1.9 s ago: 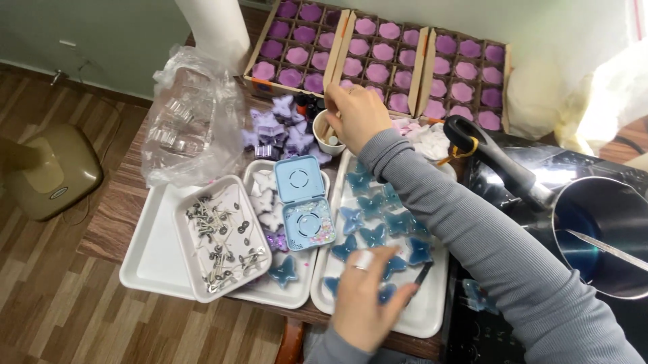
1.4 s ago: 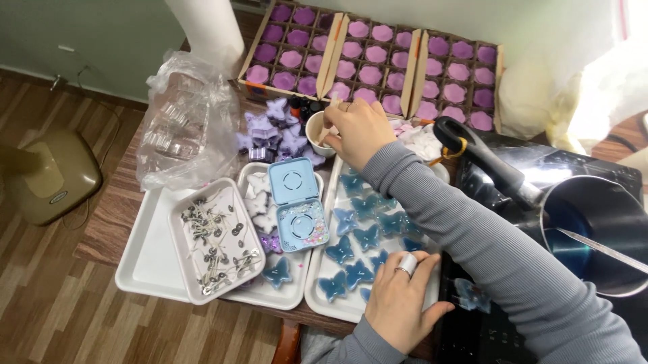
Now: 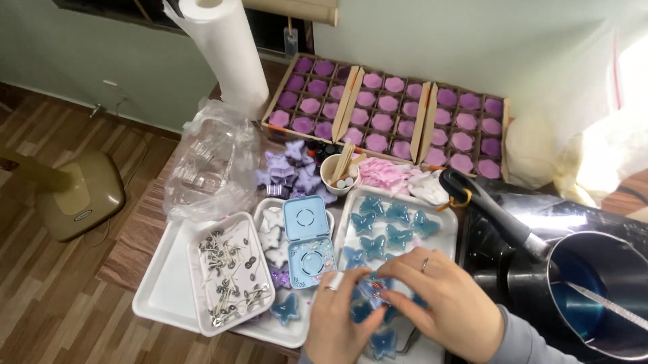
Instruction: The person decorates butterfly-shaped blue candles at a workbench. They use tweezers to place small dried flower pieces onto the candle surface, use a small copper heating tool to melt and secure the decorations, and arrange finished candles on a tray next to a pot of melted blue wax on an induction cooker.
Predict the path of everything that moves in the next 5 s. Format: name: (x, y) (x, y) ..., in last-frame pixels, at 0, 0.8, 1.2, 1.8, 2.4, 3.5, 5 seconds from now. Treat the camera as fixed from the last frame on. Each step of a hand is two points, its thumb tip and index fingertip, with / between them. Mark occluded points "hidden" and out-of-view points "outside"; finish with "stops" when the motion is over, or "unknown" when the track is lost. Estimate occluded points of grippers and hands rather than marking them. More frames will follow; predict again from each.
blue butterfly candle with dried flowers: (374, 290) (420, 310) (411, 312) (383, 313) (384, 311) (396, 316) (401, 324)
curved metal tweezers: (411, 339) hidden hidden hidden (448, 346) (444, 343) (441, 347)
left hand: (380, 309)/(366, 270) (430, 331)/(414, 284) (424, 342)/(401, 292) (392, 340)/(364, 294) (393, 335)/(357, 290) (403, 335)/(373, 295) (410, 343)/(372, 301)
right hand: (387, 297)/(381, 272) (479, 348)/(485, 328) (480, 341)/(482, 324) (413, 332)/(409, 323) outside/(451, 335) (444, 357)/(442, 336) (451, 363)/(448, 356)

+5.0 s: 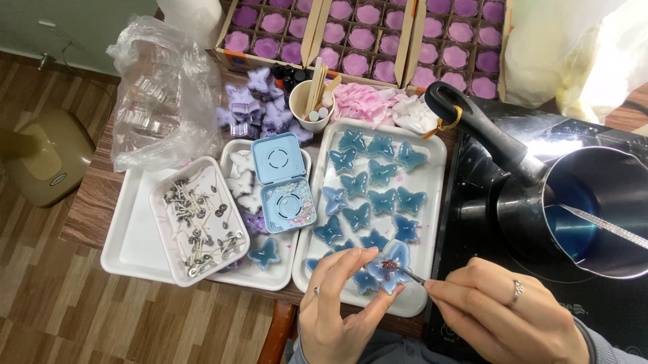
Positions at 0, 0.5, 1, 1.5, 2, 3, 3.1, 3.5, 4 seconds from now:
blue butterfly candle with dried flowers: (390, 266) (389, 265) (392, 266) (385, 264) (383, 264) (397, 268) (396, 268) (404, 274) (403, 275)
curved metal tweezers: (430, 286) (433, 290) (431, 288) (440, 295) (443, 296) (459, 295) (456, 296) (450, 293) (442, 293)
left hand: (398, 284)/(356, 246) (398, 284)/(355, 245) (399, 285)/(357, 246) (397, 286)/(342, 243) (397, 289)/(335, 244) (408, 294)/(354, 247) (407, 295)/(353, 247) (414, 301)/(360, 251) (414, 301)/(359, 251)
right hand: (441, 301)/(437, 294) (447, 305)/(440, 296) (440, 305)/(434, 293) (448, 304)/(445, 295) (463, 327)/(456, 306) (467, 311)/(472, 300) (475, 319)/(476, 308) (464, 315)/(460, 301) (465, 314)/(452, 297)

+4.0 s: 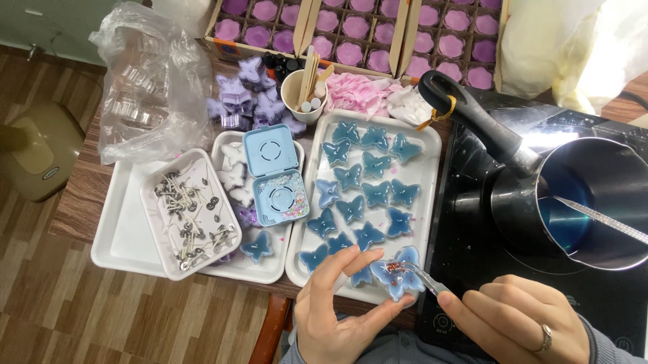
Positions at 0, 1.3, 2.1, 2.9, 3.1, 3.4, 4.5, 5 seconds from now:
blue butterfly candle with dried flowers: (397, 271) (395, 272) (392, 256) (391, 256) (397, 264) (395, 258) stops
curved metal tweezers: (437, 288) (438, 290) (451, 270) (453, 273) (459, 272) (456, 276) (450, 280) (443, 275)
left hand: (409, 297)/(353, 247) (406, 298)/(353, 251) (394, 279)/(362, 233) (389, 275)/(363, 232) (390, 278)/(383, 245) (388, 273)/(383, 241) (392, 277)/(384, 243) (393, 276)/(385, 241)
right hand: (460, 309)/(447, 292) (466, 310)/(447, 300) (457, 282)/(463, 268) (454, 279)/(461, 271) (455, 276)/(459, 263) (457, 283)/(461, 272) (449, 289)/(453, 276) (439, 283)/(443, 272)

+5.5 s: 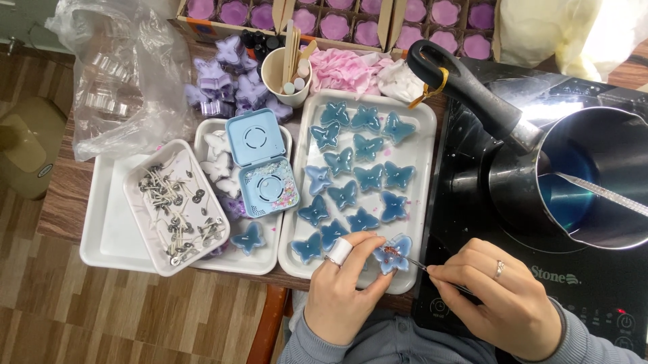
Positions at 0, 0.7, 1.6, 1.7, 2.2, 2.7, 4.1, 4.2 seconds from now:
right hand: (432, 283)/(437, 271) (435, 288)/(437, 272) (435, 289)/(437, 273) (434, 289)/(437, 274) (437, 290)/(441, 279) (437, 291)/(440, 279) (437, 292)/(439, 277) (437, 298)/(435, 280)

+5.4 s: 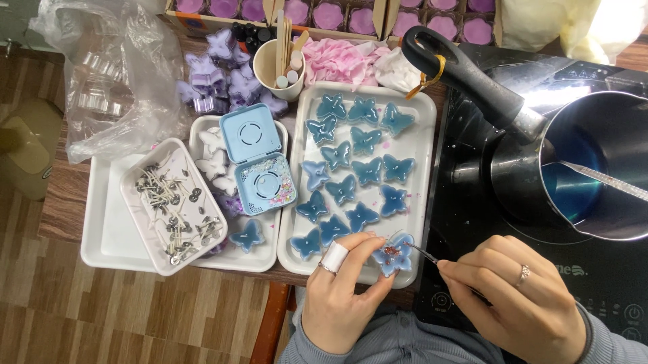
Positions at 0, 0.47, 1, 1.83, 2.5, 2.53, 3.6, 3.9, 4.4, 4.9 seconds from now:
curved metal tweezers: (443, 266) (437, 269) (435, 275) (438, 276) (432, 281) (432, 281) (483, 275) (481, 267) (467, 257) (459, 254)
left hand: (388, 269)/(376, 239) (389, 268)/(376, 238) (389, 269)/(375, 236) (391, 270)/(375, 236) (391, 269)/(375, 237) (390, 269)/(374, 237) (391, 265)/(390, 230) stops
right hand: (443, 277)/(449, 266) (439, 283)/(444, 271) (442, 290)/(443, 278) (442, 292)/(448, 280) (439, 296)/(441, 283) (440, 296)/(442, 283) (483, 285)/(487, 267) (477, 274)/(485, 257) (468, 266)/(471, 249) (463, 264)/(465, 244)

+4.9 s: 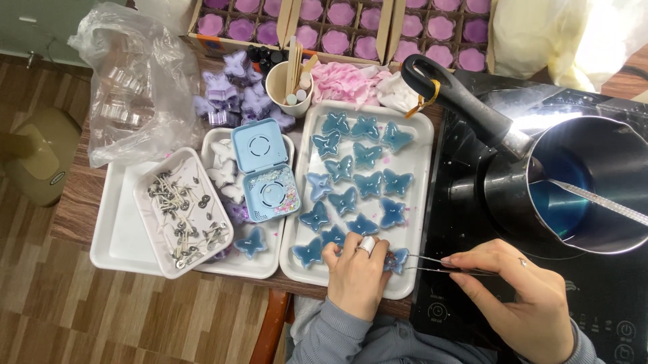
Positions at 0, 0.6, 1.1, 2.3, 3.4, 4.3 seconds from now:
curved metal tweezers: (452, 266) (435, 264) (427, 265) (408, 251) (304, 171) (300, 175)
left hand: (389, 274)/(386, 245) (349, 287)/(336, 251) (357, 275)/(348, 247) (309, 249)/(294, 233) (303, 231)/(289, 223) (293, 229)/(280, 222)
right hand: (455, 275)/(456, 256) (440, 270)/(437, 248) (432, 274)/(429, 255) (409, 260)/(405, 242) (304, 178)/(295, 168) (305, 182)/(294, 171)

